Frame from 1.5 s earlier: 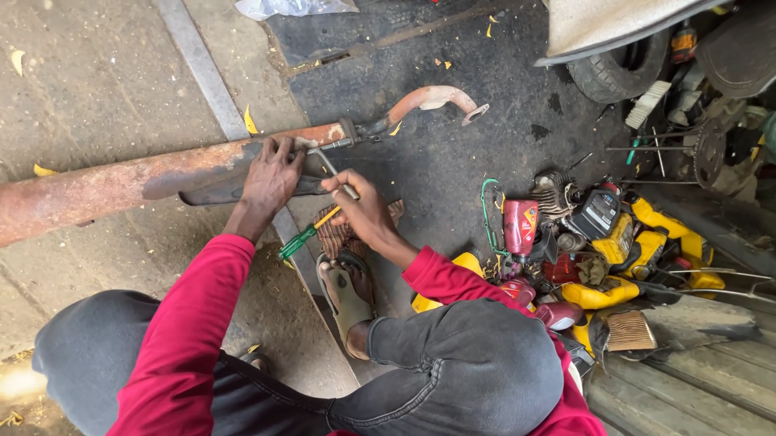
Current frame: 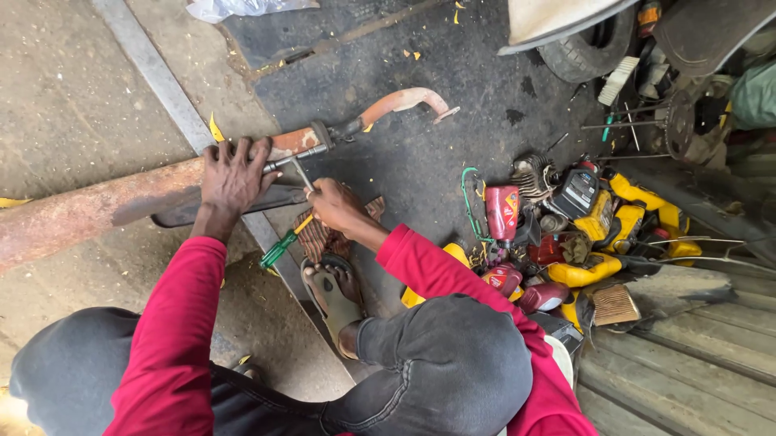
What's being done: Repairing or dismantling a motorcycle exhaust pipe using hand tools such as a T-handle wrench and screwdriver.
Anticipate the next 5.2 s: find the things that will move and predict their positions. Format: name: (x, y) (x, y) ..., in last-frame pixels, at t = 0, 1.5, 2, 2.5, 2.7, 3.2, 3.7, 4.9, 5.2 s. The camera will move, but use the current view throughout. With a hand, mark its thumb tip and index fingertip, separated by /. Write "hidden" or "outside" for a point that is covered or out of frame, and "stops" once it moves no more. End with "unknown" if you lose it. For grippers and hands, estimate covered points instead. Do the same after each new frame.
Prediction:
rusty motorcycle exhaust pipe: (152, 191) (153, 193) (140, 184) (132, 178) (131, 180) (145, 177) (140, 182) (150, 184) (143, 183)
T-handle socket wrench: (304, 178) (307, 176) (298, 174) (283, 189) (280, 177) (338, 189) (374, 154) (366, 155) (367, 168)
left hand: (277, 172)/(264, 136) (278, 177)/(266, 129) (271, 171)/(260, 128) (265, 170)/(252, 127) (264, 180)/(242, 124) (319, 174)/(320, 170) (310, 166)/(305, 146) (318, 168)/(320, 145) (316, 157)/(321, 149)
right hand: (307, 191)/(310, 197) (320, 210)/(319, 203) (305, 206)/(306, 202) (281, 214)/(286, 215) (293, 216)/(292, 212) (341, 186)/(340, 171) (374, 157)/(375, 144) (365, 157)/(367, 145) (365, 167)/(364, 147)

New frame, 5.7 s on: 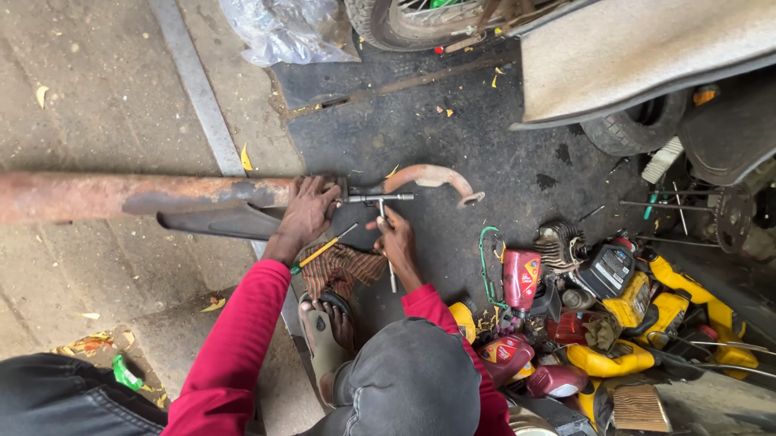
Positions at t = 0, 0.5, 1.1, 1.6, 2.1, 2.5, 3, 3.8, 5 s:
rusty motorcycle exhaust pipe: (165, 194) (160, 192) (156, 193) (152, 193) (155, 197) (157, 194) (153, 191) stops
T-handle socket wrench: (384, 220) (380, 234) (379, 231) (381, 235) (375, 241) (377, 248) (375, 232) stops
left hand: (334, 207)/(336, 193) (339, 218)/(336, 201) (330, 217)/(334, 202) (322, 222)/(332, 208) (321, 224)/(333, 207) (331, 213)/(327, 198) (331, 214)/(330, 204) (332, 212)/(329, 193) (325, 212)/(331, 199)
right hand: (379, 220)/(377, 204) (375, 230)/(381, 218) (374, 228)/(378, 218) (372, 225)/(369, 225) (370, 233)/(369, 228) (375, 239)/(374, 230) (372, 227)/(376, 215) (367, 223)/(370, 210) (371, 222)/(369, 217)

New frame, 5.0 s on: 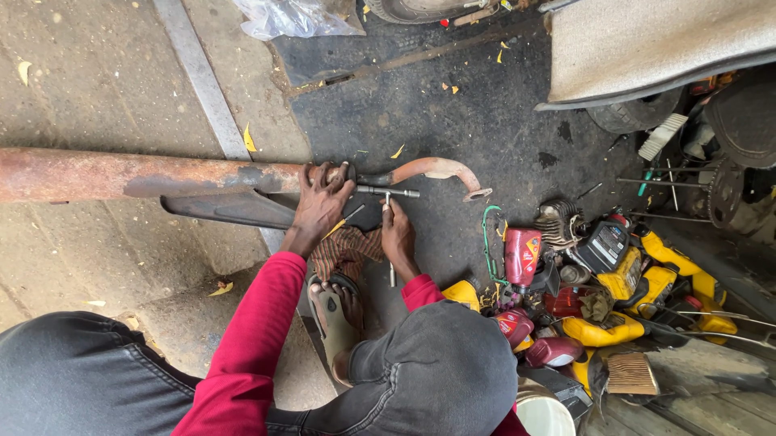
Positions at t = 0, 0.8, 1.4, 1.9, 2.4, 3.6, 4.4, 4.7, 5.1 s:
rusty motorcycle exhaust pipe: (167, 177) (168, 176) (167, 174) (169, 171) (169, 175) (168, 173) (160, 190) (149, 177) (161, 173)
T-handle socket wrench: (389, 213) (390, 215) (390, 213) (391, 215) (390, 210) (390, 194) (376, 205) (378, 205) (382, 205)
left hand: (343, 196)/(348, 183) (338, 198)/(353, 185) (339, 197)/(354, 185) (341, 195)/(353, 185) (342, 197)/(352, 184) (343, 199)/(350, 182) (324, 206)/(329, 189) (322, 199)/(333, 181) (332, 201)/(344, 180)
right hand: (387, 207)/(384, 201) (387, 205)/(383, 201) (387, 203)/(380, 203) (390, 206)/(386, 200) (389, 206)/(392, 194) (387, 196)/(387, 184) (371, 196)/(370, 195) unknown

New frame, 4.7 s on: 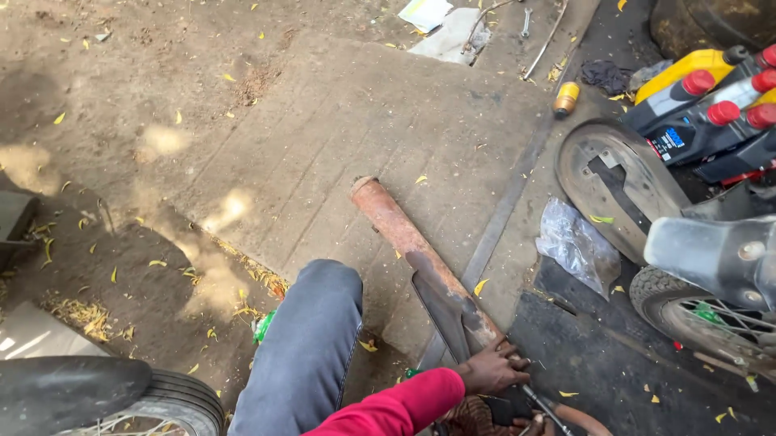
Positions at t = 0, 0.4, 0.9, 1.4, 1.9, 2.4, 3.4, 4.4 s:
rusty motorcycle exhaust pipe: (432, 269) (437, 272) (454, 286) (451, 281) (445, 281) stops
T-handle socket wrench: (535, 435) outside outside outside outside outside outside outside
left hand: (511, 383)/(530, 381) (516, 392)/(538, 388) (524, 402)/(538, 394) (526, 411)/(545, 405) (523, 403)/(535, 395) (523, 402)/(537, 394) (529, 404)/(536, 395) (516, 397)/(530, 395)

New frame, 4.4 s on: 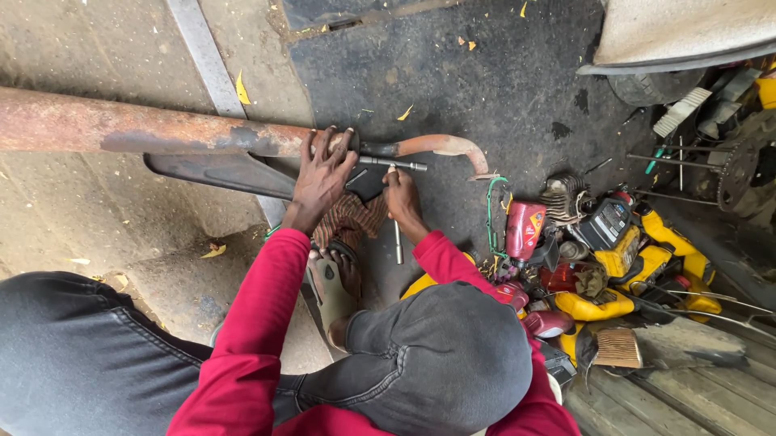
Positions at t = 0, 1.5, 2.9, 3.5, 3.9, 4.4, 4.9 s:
rusty motorcycle exhaust pipe: (150, 130) (146, 118) (157, 121) (166, 108) (169, 98) (181, 164) (182, 165)
T-handle socket wrench: (394, 188) (395, 186) (420, 159) (414, 153) (415, 152) (422, 138) (417, 138)
left hand: (340, 170)/(350, 156) (345, 166)/(352, 150) (341, 158)/(338, 133) (277, 181)/(300, 162) (284, 155)/(300, 142) (276, 113)/(288, 99) (255, 83)/(255, 38)
right hand: (392, 168)/(384, 183) (392, 170)/(384, 184) (416, 152)/(408, 147) (411, 149)/(406, 145) (411, 148)/(407, 142) (414, 131)/(408, 123) (410, 135)/(403, 129)

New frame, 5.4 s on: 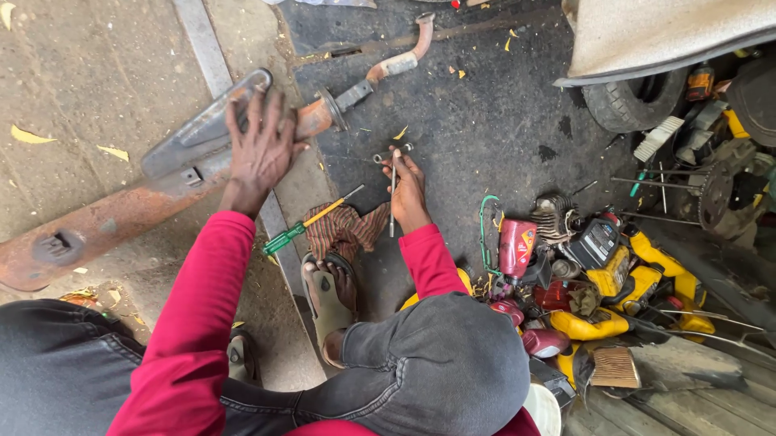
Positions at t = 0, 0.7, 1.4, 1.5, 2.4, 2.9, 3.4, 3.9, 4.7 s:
rusty motorcycle exhaust pipe: (167, 194) (166, 179) (163, 182) (163, 183) (158, 180) stops
T-handle socket wrench: (394, 178) (398, 169) (390, 151) (385, 150) (382, 140) (380, 139) (387, 153) (380, 163) (394, 187)
left hand: (305, 142)/(286, 103) (287, 168)/(300, 131) (314, 158)/(309, 138) (316, 160)/(315, 144) (324, 152)/(326, 149) stops
right hand: (398, 152)/(389, 149) (393, 158)/(388, 160) (385, 146)/(382, 147) (383, 143)/(380, 142) (381, 140)/(373, 136) (380, 136)/(373, 135) (382, 135)/(378, 145) (373, 135)/(368, 151) (387, 167)/(385, 177)

